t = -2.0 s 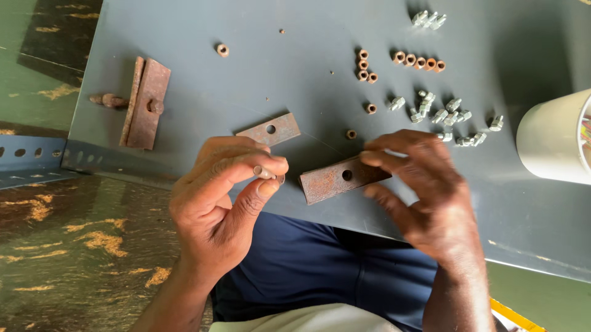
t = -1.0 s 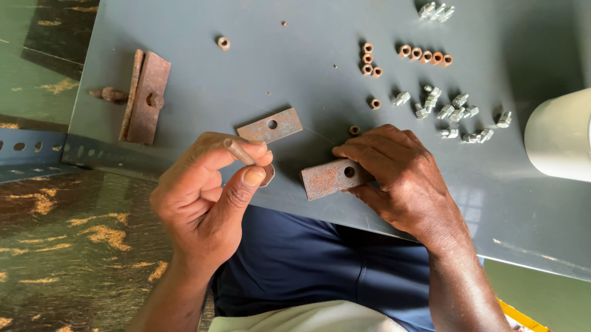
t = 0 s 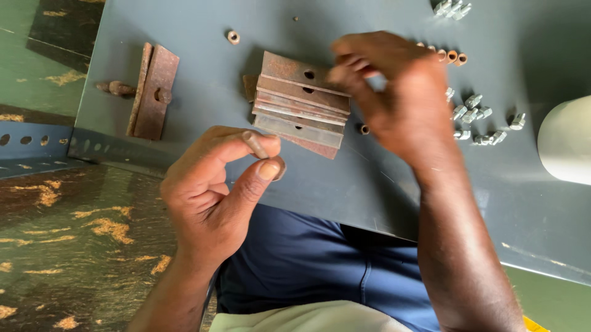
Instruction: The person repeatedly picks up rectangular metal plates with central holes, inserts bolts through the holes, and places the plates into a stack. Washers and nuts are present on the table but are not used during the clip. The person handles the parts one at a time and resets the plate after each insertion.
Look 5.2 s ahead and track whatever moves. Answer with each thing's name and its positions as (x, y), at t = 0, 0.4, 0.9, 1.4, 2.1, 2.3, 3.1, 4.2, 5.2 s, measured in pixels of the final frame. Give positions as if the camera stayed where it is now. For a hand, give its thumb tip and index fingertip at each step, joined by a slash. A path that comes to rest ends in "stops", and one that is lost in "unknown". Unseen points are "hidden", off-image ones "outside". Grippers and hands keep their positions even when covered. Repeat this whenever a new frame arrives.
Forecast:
rusty bolt with washer: (261, 153) (362, 192) (433, 173) (431, 174) (424, 171) (434, 170) stops
orange rust-speckled metal plate: (307, 74) (307, 74) (307, 74) (307, 74) (307, 74) (307, 74) (306, 79) (415, 157) (412, 162)
left hand: (273, 163)/(267, 151) (359, 194)/(353, 184) (411, 175)/(415, 165) (406, 178)/(413, 163) (402, 179)/(410, 156) (397, 184)/(405, 156) (290, 69)/(273, 54) (393, 151)/(379, 138) (392, 180)/(393, 138)
right hand: (331, 70)/(340, 49) (433, 160)/(440, 140) (431, 183)/(432, 166) (428, 183)/(432, 165) (424, 181)/(428, 163) (424, 181)/(428, 163) (426, 185)/(432, 165) (494, 191)/(494, 162) (459, 177)/(465, 156)

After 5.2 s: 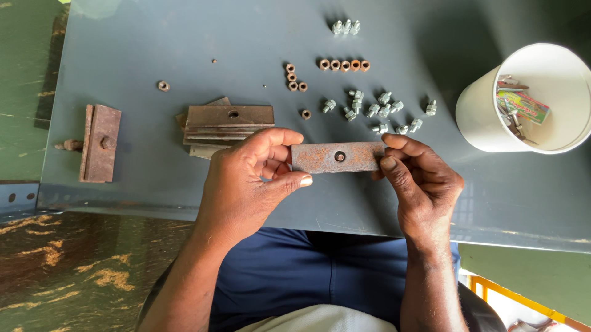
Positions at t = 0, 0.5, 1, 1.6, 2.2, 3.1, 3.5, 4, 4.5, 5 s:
orange rust-speckled metal plate: (339, 157) (328, 161) stops
brown metal plate: (231, 115) (231, 115) (231, 115) (231, 115) (231, 115) (231, 115) (232, 112) (226, 106) (231, 100) (274, 121)
left hand: (308, 179)/(299, 139) (300, 174)/(294, 148) (303, 180)/(294, 149) (299, 181)/(289, 143) (296, 181)/(290, 146) (212, 133)/(207, 112) (199, 116)/(178, 101) (213, 123)/(179, 103) (193, 112)/(176, 113) (229, 122)/(220, 121)
right hand: (387, 160)/(390, 139) (355, 185)/(369, 146) (359, 183)/(368, 149) (353, 188)/(368, 147) (352, 187)/(366, 151) (368, 184)/(386, 145) (374, 175)/(388, 147) (372, 174)/(386, 148) (376, 172)/(389, 146) (389, 163)/(394, 146)

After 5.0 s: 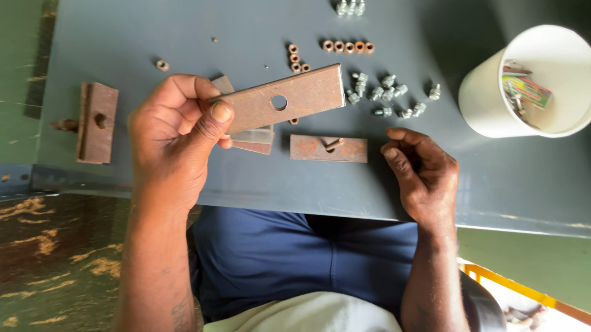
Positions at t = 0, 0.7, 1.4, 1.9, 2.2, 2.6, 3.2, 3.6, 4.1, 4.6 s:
rusty bolt with washer: (333, 145) (333, 145) (333, 145) (333, 145) (333, 145) (333, 145) (333, 145) (333, 145) (306, 139) (321, 149)
orange rust-speckled metal plate: (329, 148) hidden hidden (324, 149) (322, 150) (334, 150) (393, 161) (366, 179) stops
brown metal plate: (278, 101) (347, 151) (322, 150) (264, 106) (267, 108) (266, 109) (312, 117) (291, 105) (273, 106) (279, 109)
left hand: (230, 104)/(220, 104) (306, 144)/(295, 120) (312, 173)/(300, 120) (265, 146)/(223, 93) (267, 149)/(229, 90) (265, 150)/(227, 91) (308, 151)/(283, 96) (291, 141)/(258, 87) (276, 144)/(239, 90) (282, 144)/(243, 96)
right hand: (388, 152)/(394, 135) (371, 178)/(398, 131) (365, 193)/(399, 127) (333, 172)/(339, 130) (330, 173)/(336, 130) (337, 176)/(354, 128) (392, 183)/(413, 149) (364, 185)/(381, 144) (323, 142)/(319, 130) (326, 165)/(319, 149)

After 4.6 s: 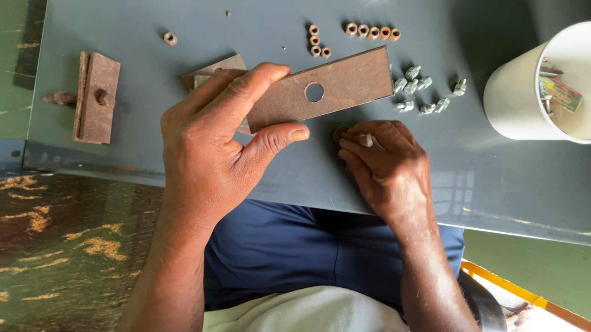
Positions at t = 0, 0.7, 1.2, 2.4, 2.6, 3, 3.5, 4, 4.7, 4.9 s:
orange rust-speckled metal plate: (386, 173) (386, 173) (386, 173) (386, 173) (386, 173) (386, 173) (386, 173) (388, 182) (383, 140) (356, 135)
brown metal plate: (316, 91) (325, 101) (345, 119) (347, 132) (346, 131) (346, 137) (337, 140) (336, 138) (309, 141) (309, 141)
left hand: (314, 130)/(279, 73) (318, 139)/(294, 76) (336, 152)/(319, 91) (338, 161)/(327, 109) (338, 159)/(327, 108) (338, 161)/(327, 115) (332, 160)/(323, 119) (327, 158)/(323, 124) (316, 150)/(318, 106) (320, 164)/(316, 99)
right hand: (345, 155)/(340, 138) (334, 140)/(360, 143) (337, 139)/(356, 119) (332, 151)/(340, 139) (330, 160)/(347, 137) (382, 163)/(409, 132) (356, 186)/(388, 129) (379, 199)/(395, 166) (380, 154)/(396, 116) (351, 151)/(360, 111)

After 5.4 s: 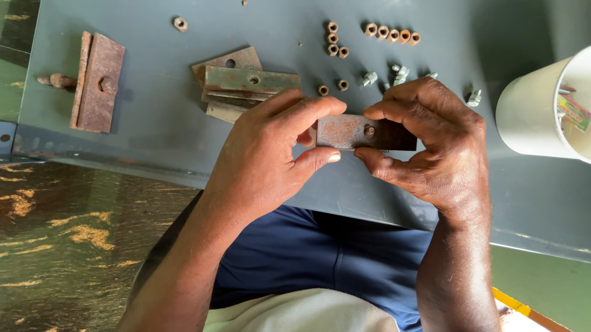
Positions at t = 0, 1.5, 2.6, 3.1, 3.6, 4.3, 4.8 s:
orange rust-speckled metal plate: (367, 132) (388, 162) (378, 161) (380, 160) (403, 165) stops
left hand: (338, 157)/(340, 109) (343, 183)/(347, 131) (340, 176)/(333, 139) (341, 179)/(329, 136) (223, 101)/(206, 65) (220, 93)/(212, 63) (220, 97)/(203, 52)
right hand: (363, 150)/(371, 110) (398, 193)/(425, 146) (394, 189)/(416, 146) (403, 199)/(428, 152) (451, 173)/(467, 151) (450, 175)/(466, 152) (450, 174)/(463, 154)

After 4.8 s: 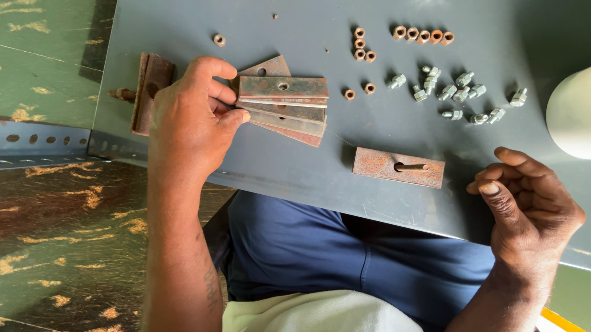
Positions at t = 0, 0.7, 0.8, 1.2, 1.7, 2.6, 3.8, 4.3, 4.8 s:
gray-green metal plate: (283, 87) (283, 87) (283, 87) (285, 86) (286, 81) (369, 157) (439, 171) (435, 171) (431, 170)
left hand: (245, 111)/(229, 74) (246, 102)/(233, 69) (247, 101)/(232, 67) (275, 119)/(276, 104) (279, 107)/(274, 99) (339, 136)/(348, 153) (408, 191)/(416, 138) (405, 192)/(410, 143) (402, 190)/(407, 143)
right hand: (484, 179)/(500, 157) (484, 182)/(501, 160) (485, 182)/(502, 160) (487, 183)/(505, 157) (486, 182)/(501, 159) (486, 178)/(506, 153) (478, 198)/(504, 162) (467, 200)/(492, 161) (459, 198)/(482, 161)

